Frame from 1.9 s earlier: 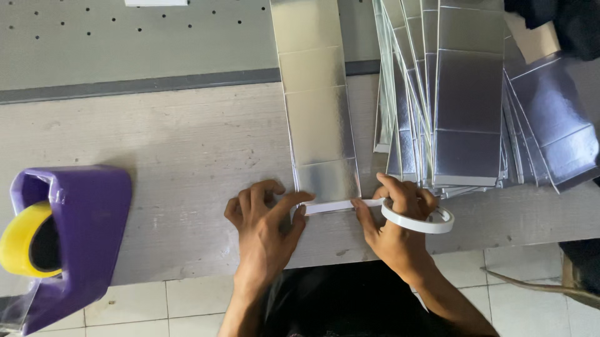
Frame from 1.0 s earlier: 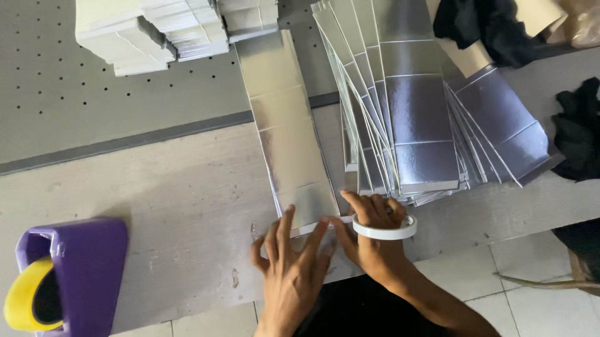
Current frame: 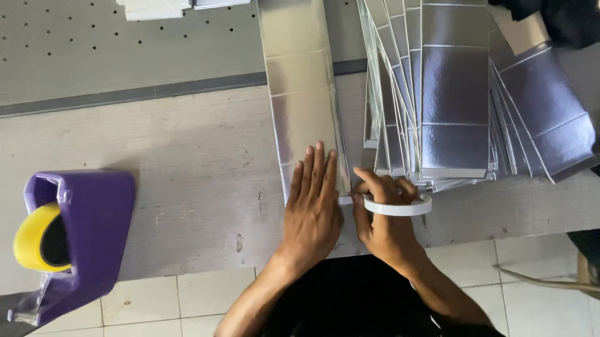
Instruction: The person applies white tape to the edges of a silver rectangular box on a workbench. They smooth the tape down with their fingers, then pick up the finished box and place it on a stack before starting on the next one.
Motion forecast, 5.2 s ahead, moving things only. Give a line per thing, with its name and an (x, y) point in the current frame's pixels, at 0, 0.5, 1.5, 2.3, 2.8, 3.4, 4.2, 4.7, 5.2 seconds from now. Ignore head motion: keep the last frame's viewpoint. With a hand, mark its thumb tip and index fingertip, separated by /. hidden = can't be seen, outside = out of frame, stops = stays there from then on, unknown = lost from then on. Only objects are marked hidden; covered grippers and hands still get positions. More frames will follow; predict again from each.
white tape roll: (397, 203) (425, 256) (428, 220) (573, 215) (365, 241) (359, 209) (350, 203) (346, 202) (401, 200)
flat silver box: (302, 89) (302, 90) (333, 114) (442, 46) stops
left hand: (331, 198)/(333, 155) (341, 192)/(336, 154) (380, 244)/(376, 219) (321, 219)/(315, 199) (317, 234)/(308, 232) (257, 210)/(259, 191) (281, 209)/(290, 197) (285, 209)/(293, 200) (289, 210)/(298, 201)
right hand: (357, 195)/(354, 168) (368, 245)/(360, 238) (387, 230)/(370, 220) (513, 185)/(519, 162) (313, 244)/(325, 203) (315, 206)/(324, 175) (313, 198)/(309, 172) (307, 200)/(308, 169) (361, 202)/(377, 170)

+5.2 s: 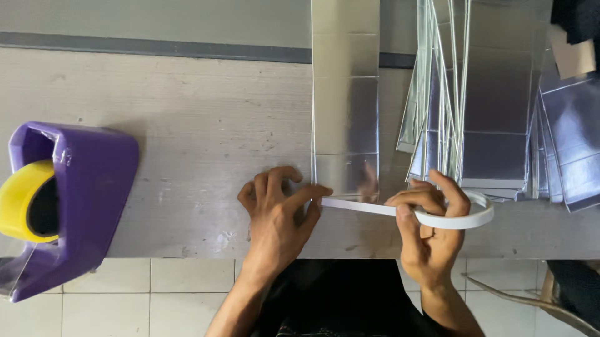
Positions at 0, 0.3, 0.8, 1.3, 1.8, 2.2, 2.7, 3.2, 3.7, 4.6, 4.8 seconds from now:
white tape roll: (452, 212) (444, 216) (441, 215) (442, 214) (434, 211) (428, 212) (461, 260) (433, 208) (583, 213) (380, 198) (375, 201)
flat silver box: (346, 77) (346, 77) (346, 77) (355, 76) (359, 75) (353, 75) (354, 75) (374, 81) (530, 44) (498, 56) (498, 56)
left hand: (316, 202)/(328, 194) (318, 201)/(330, 194) (319, 201)/(331, 192) (349, 224)/(353, 198) (348, 205)/(365, 165) (364, 195)/(365, 150) (365, 210)/(374, 166) (399, 226)/(406, 210) (353, 212)/(357, 199) (300, 207)/(324, 194) (301, 209)/(325, 199)
right hand: (404, 207)/(430, 176) (382, 197)/(404, 174) (374, 196)/(402, 171) (375, 196)/(403, 171) (390, 202)/(397, 176) (380, 200)/(389, 173) (408, 260)/(401, 264) (401, 226)/(383, 225) (536, 196)/(516, 217) (331, 202)/(336, 172) (329, 201)/(333, 175)

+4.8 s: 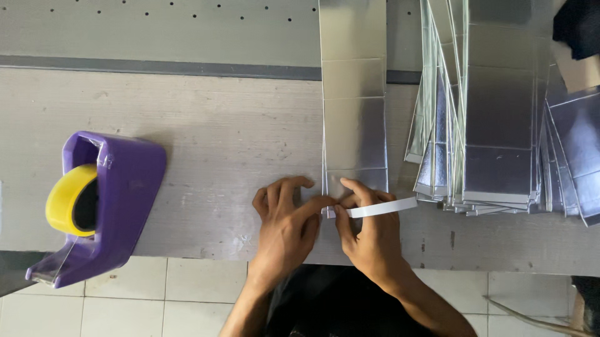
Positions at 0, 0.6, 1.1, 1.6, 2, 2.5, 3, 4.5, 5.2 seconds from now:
white tape roll: (382, 208) (377, 213) (374, 219) (370, 220) (392, 223) (454, 234) (451, 234) (462, 278) (443, 226)
left hand: (311, 214)/(334, 204) (314, 214)/(332, 205) (313, 213)/(332, 204) (322, 214)/(331, 202) (322, 215)/(331, 203) (327, 212)/(334, 204) (328, 212)/(336, 203) (381, 201)/(383, 165) (408, 235)/(412, 218)
right hand: (338, 207)/(342, 182) (333, 211)/(344, 184) (335, 210)/(340, 191) (334, 211)/(334, 191) (348, 222)/(364, 188) (393, 213)/(435, 190) (380, 212)/(424, 190) (402, 257)/(405, 271) (404, 230)/(389, 218)

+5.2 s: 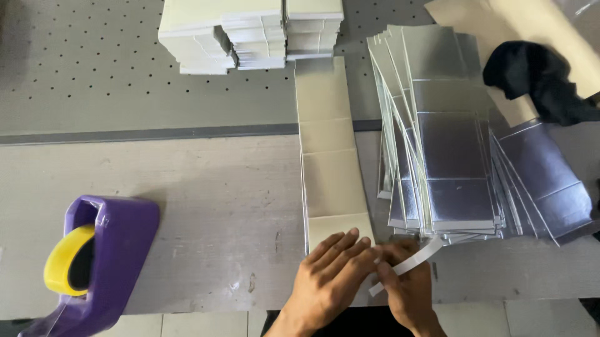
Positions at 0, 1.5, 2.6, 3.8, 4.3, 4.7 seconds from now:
white tape roll: (416, 256) (580, 259) (401, 248) (365, 233) (426, 256) (419, 262)
flat silver box: (330, 153) (441, 117) stops
left hand: (376, 266)/(378, 251) (325, 245)/(323, 222) (279, 242)/(286, 226) (305, 243)/(311, 233) stops
right hand: (380, 264)/(368, 254) (514, 228)/(538, 220) (354, 243)/(369, 209) (327, 235)/(326, 205) (382, 239)/(400, 214) (357, 244)/(381, 220)

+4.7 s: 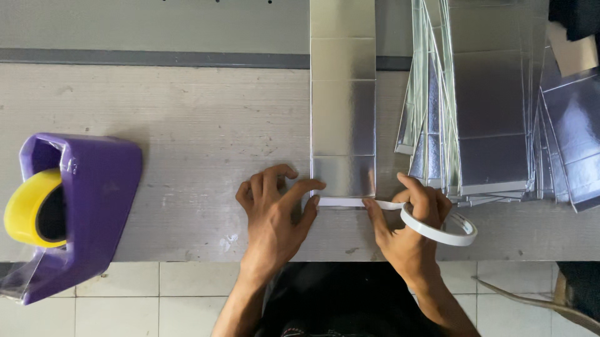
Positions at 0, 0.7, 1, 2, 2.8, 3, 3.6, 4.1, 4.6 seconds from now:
white tape roll: (438, 225) (432, 220) (433, 219) (436, 219) (458, 245) (448, 238) outside (549, 244) (421, 214)
flat silver box: (343, 81) (343, 81) (343, 81) (344, 81) (345, 89) (359, 112) (525, 37) (502, 64) (502, 64)
left hand: (315, 198)/(322, 187) (348, 201)/(321, 185) (333, 198)/(329, 192) (371, 194)/(371, 154) (377, 217)/(374, 196) (413, 263)/(409, 241) (338, 218)/(334, 180) (323, 211)/(320, 190) (325, 220)/(321, 192)
right hand: (368, 201)/(401, 178) (365, 199)/(391, 175) (366, 198)/(392, 174) (390, 202)/(390, 179) (414, 251)/(399, 237) (420, 259)/(390, 236) (547, 190)/(533, 195) (483, 220)/(482, 203) (359, 220)/(375, 191)

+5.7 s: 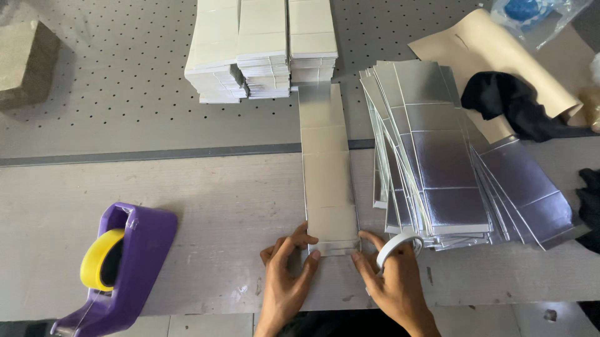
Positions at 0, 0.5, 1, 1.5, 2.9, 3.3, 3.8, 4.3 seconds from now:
white tape roll: (399, 251) (403, 252) (406, 261) (402, 258) (370, 251) (351, 250) stops
left hand: (317, 255)/(316, 245) (325, 262)/(321, 244) (329, 273)/(322, 248) (328, 273)/(322, 248) (293, 262)/(310, 244) (293, 259)/(307, 244) (295, 251)/(306, 244) (306, 250)/(307, 244)
right hand: (352, 256)/(358, 234) (352, 258)/(359, 234) (357, 267)/(361, 243) (355, 264)/(359, 238) (333, 253)/(331, 224) (315, 250)/(315, 226) stops

